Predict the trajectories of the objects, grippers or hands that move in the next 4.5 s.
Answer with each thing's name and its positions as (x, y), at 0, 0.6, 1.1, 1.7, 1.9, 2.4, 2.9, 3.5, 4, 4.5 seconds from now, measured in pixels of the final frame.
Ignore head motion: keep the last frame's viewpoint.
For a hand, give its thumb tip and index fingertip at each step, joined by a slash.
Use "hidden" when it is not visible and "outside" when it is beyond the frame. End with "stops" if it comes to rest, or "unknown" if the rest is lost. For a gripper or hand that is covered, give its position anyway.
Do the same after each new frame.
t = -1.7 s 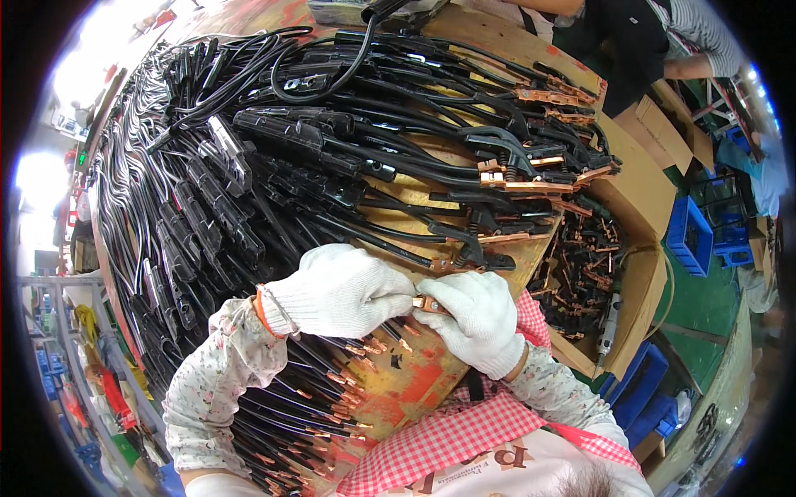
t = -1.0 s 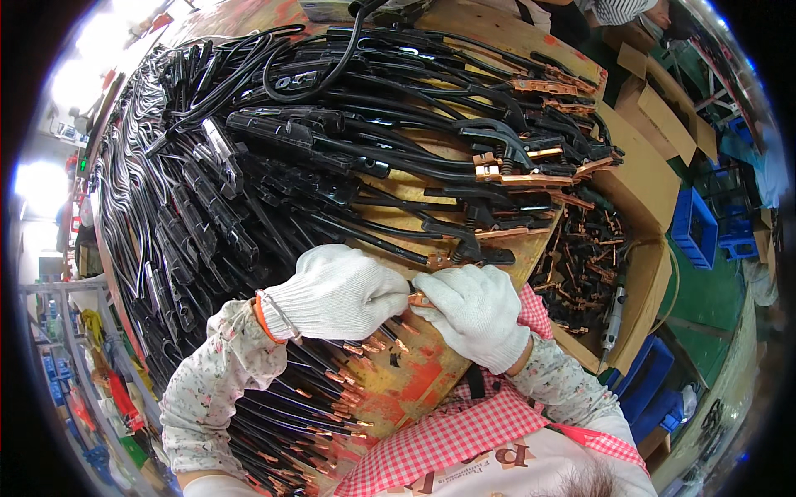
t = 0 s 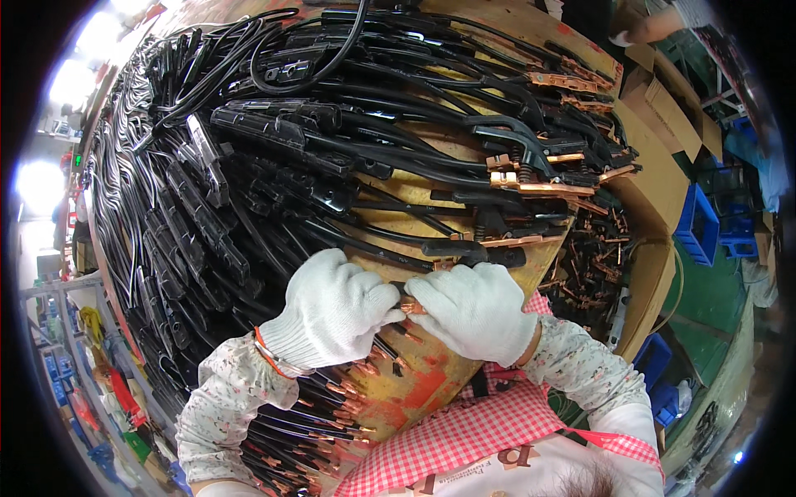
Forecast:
copper and black electrode clamp: (414, 306) (428, 300) (452, 287) (454, 266) (446, 271) (452, 284) (468, 272) (450, 277) (405, 306) (483, 245)
silver pneumatic screwdriver: (619, 318) (619, 318) (623, 299) (635, 304) (646, 366) (578, 444) outside (674, 378) (630, 304) (633, 318)
black cable with copper tip: (296, 245) (288, 246) (294, 247) (295, 242) (294, 245) (302, 255) (313, 256) (297, 246) (289, 231) (312, 227)
left hand: (384, 318)/(381, 304) (390, 321)/(390, 292) (413, 314)/(415, 284) (418, 294)/(410, 270) (414, 297)/(403, 276) (416, 303)/(404, 287) (423, 302)/(409, 286) (416, 295)/(412, 278) (393, 313)/(394, 289) (445, 270)/(448, 244)
right hand: (415, 319)/(411, 289) (465, 310)/(465, 275) (611, 298)/(635, 286) (676, 280)/(660, 212) (589, 285)/(561, 247) (497, 359)/(548, 300) (489, 374)/(528, 311) (633, 268)/(613, 236) (603, 303)/(622, 298) (542, 278)/(557, 277)

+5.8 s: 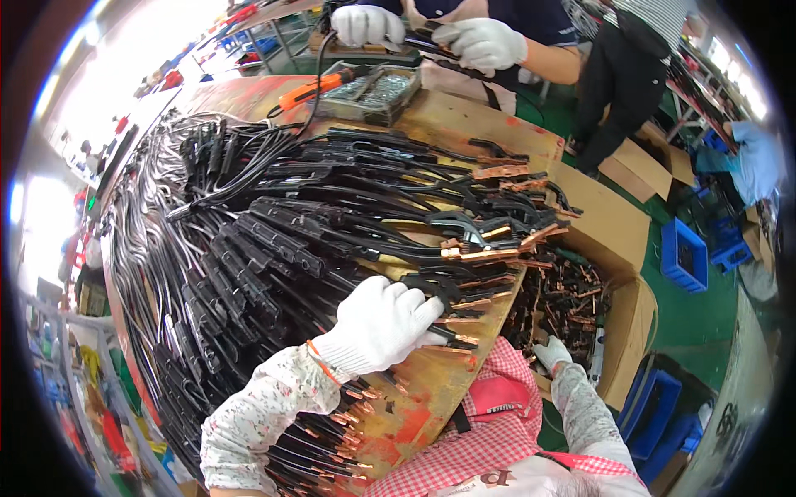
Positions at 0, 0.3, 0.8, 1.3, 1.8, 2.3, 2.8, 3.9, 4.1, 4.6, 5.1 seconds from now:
copper and black electrode clamp: hidden (571, 325) (505, 301) (479, 325) (475, 329) (442, 346) (458, 367) (457, 364) (455, 368) (446, 370) (441, 370)
black cable with copper tip: hidden hidden (469, 308) (461, 321) (458, 326) (335, 316) (343, 335) (342, 316) (342, 311) (340, 312) (337, 316)
left hand: (430, 337)/(432, 310) (448, 330)/(463, 308) (459, 318)/(462, 313) (454, 325)/(453, 325) (452, 335)/(447, 337) (414, 389)/(408, 382) (426, 370)/(430, 344) (426, 369)/(424, 363) (426, 372)/(423, 366) (420, 374)/(413, 377) (420, 374)/(410, 382)
right hand: (535, 346)/(547, 341) (580, 323)/(572, 311) (503, 315)/(509, 297) (475, 332)/(478, 305) (477, 335)/(481, 311) (445, 369)/(448, 352) (452, 379)/(448, 355) (451, 376)/(455, 351) (446, 378)/(452, 354) (446, 377)/(447, 353) (440, 378)/(438, 356)

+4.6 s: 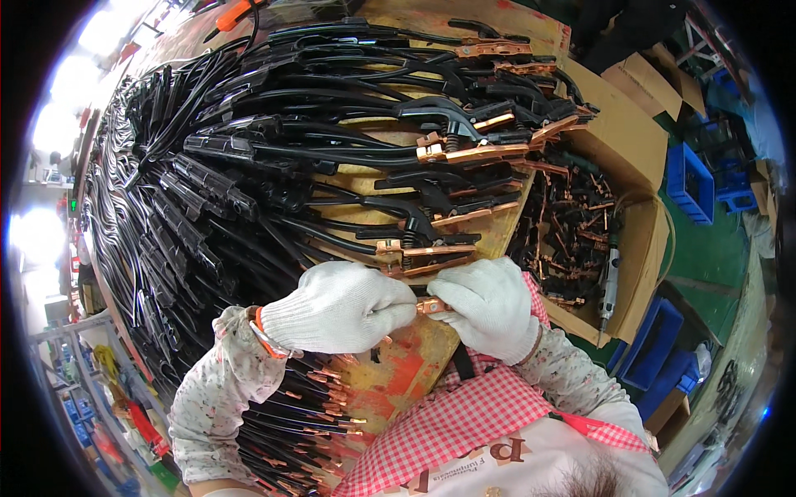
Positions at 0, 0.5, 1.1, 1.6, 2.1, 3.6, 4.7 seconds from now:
copper and black electrode clamp: (435, 306) (430, 306) (419, 304) (408, 305) (410, 307) (410, 356) (389, 350)
black cable with copper tip: (295, 251) (293, 256) (293, 260) (280, 255) (283, 258) (392, 287) (389, 296)
left hand: (402, 317)/(396, 319) (403, 317)/(393, 325) (402, 313)/(386, 314) (385, 317)/(374, 305) (389, 320)/(376, 307) (391, 300)/(385, 279) (383, 307)/(379, 294)
right hand: (437, 314)/(435, 286) (430, 316)/(424, 290) (418, 317)/(416, 289) (417, 317)/(414, 288) (416, 318)/(415, 292) (431, 364)/(436, 343) (396, 321)/(408, 309)

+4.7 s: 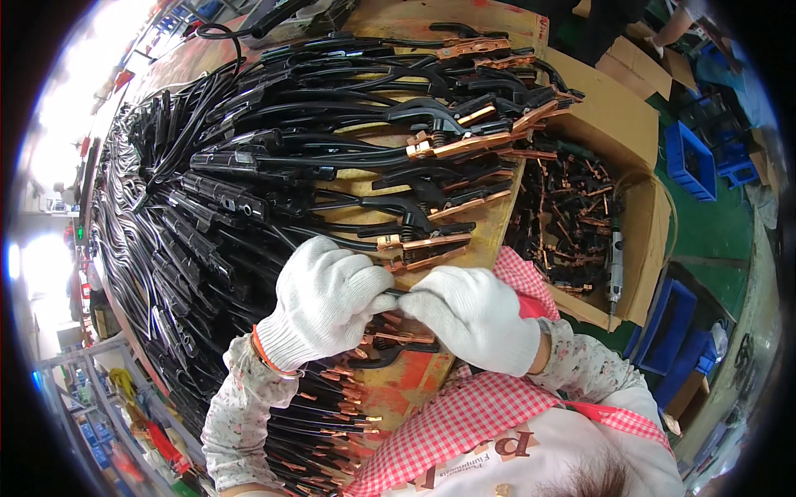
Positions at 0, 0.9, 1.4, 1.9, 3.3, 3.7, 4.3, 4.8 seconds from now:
copper and black electrode clamp: (398, 344) (398, 344) (397, 362) (470, 319) (428, 308) (424, 310) hidden hidden
black cable with copper tip: (389, 292) (406, 306) (304, 250) (301, 259) (294, 265) (294, 267) hidden hidden
left hand: (385, 303)/(380, 290) (395, 320)/(394, 290) (426, 323)/(436, 290) (423, 320)/(426, 301) (405, 317)/(397, 324) (405, 319)/(395, 321) (395, 312)/(385, 308) (392, 307)/(377, 303)
right hand: (397, 314)/(409, 302) (454, 308)/(456, 316) (402, 348)/(403, 327) (453, 342)/(465, 314) (435, 319)/(434, 301) (424, 318)/(426, 301) (404, 315)/(422, 303) (398, 308)/(407, 294)

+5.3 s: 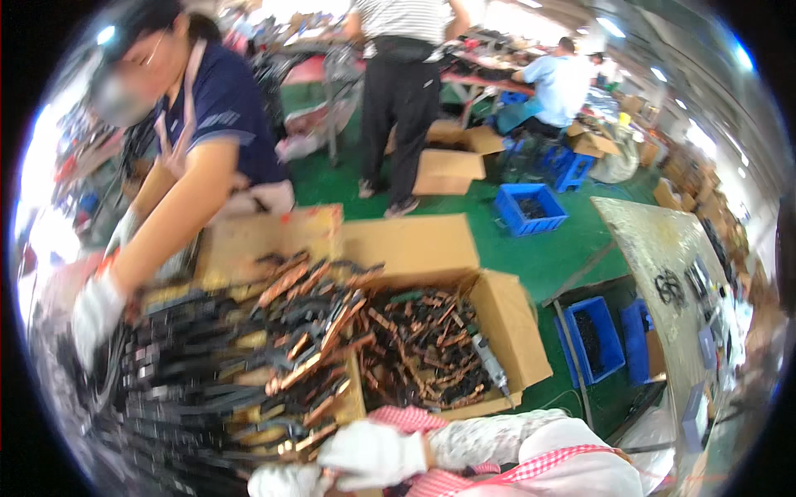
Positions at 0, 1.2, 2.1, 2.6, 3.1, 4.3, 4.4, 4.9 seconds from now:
silver pneumatic screwdriver: (488, 360) (409, 376) (411, 412) (404, 386) (494, 340) hidden hidden (477, 366)
copper and black electrode clamp: hidden (343, 439) (348, 439) (350, 437) (350, 408) (345, 387) stops
copper and black electrode clamp: hidden hidden hidden hidden hidden (447, 349) (432, 387) (366, 465)
black cable with copper tip: hidden (241, 451) (260, 466) (250, 459) (229, 425) (264, 407) stops
left hand: (334, 480)/(316, 480) (343, 449)/(323, 451) (347, 450)/(330, 449) (343, 453)/(329, 444) (331, 428)/(311, 403) (284, 490)/(271, 482) outside/(276, 492) outside/(257, 490)
right hand: (340, 475)/(339, 459) (374, 398)/(361, 363) (339, 458)/(344, 420) (348, 425)/(342, 401) (479, 349)/(485, 344) (458, 358)/(436, 344) (438, 414)/(404, 384) (369, 475)/(346, 462)

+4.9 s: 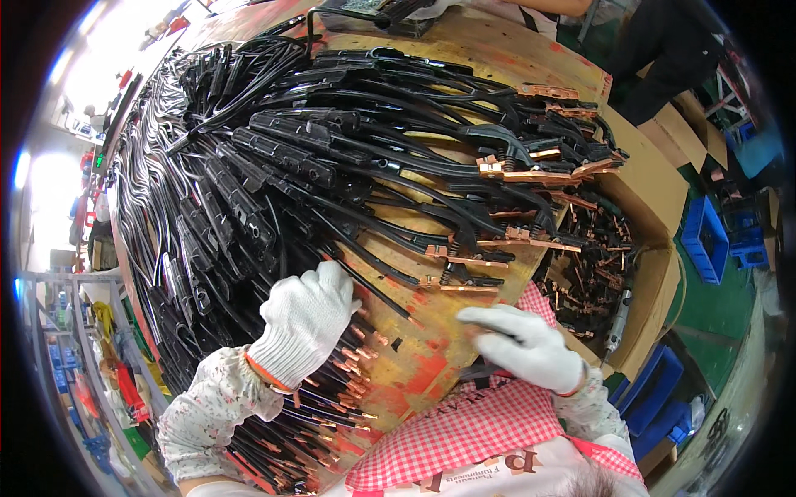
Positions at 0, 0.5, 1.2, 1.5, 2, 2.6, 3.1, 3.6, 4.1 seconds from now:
silver pneumatic screwdriver: (619, 319) (619, 319) (619, 319) (619, 319) (619, 319) (619, 319) (613, 316) (622, 264) (563, 306)
copper and black electrode clamp: (483, 333) (460, 291) (450, 319) (445, 310) (431, 309) (450, 312) (460, 304) (456, 292) (446, 294)
black cable with copper tip: (284, 263) (312, 270) (313, 255) (311, 258) (311, 260) (317, 256) (318, 260) stops
left hand: (350, 312)/(330, 286) (388, 308)/(401, 287) (405, 310)/(418, 297) (409, 313)/(416, 303) (409, 318)/(404, 314) (404, 320)/(408, 292) (420, 316)/(426, 286) (424, 305)/(421, 279) (424, 309)/(421, 287)
right hand: (478, 347)/(464, 317) (468, 302)/(472, 274) (438, 332)/(444, 302) (434, 324)/(439, 294) (428, 319)/(426, 296) (501, 318)/(506, 289) (612, 301)/(612, 300) (621, 273)/(614, 187) (487, 306)/(527, 246)

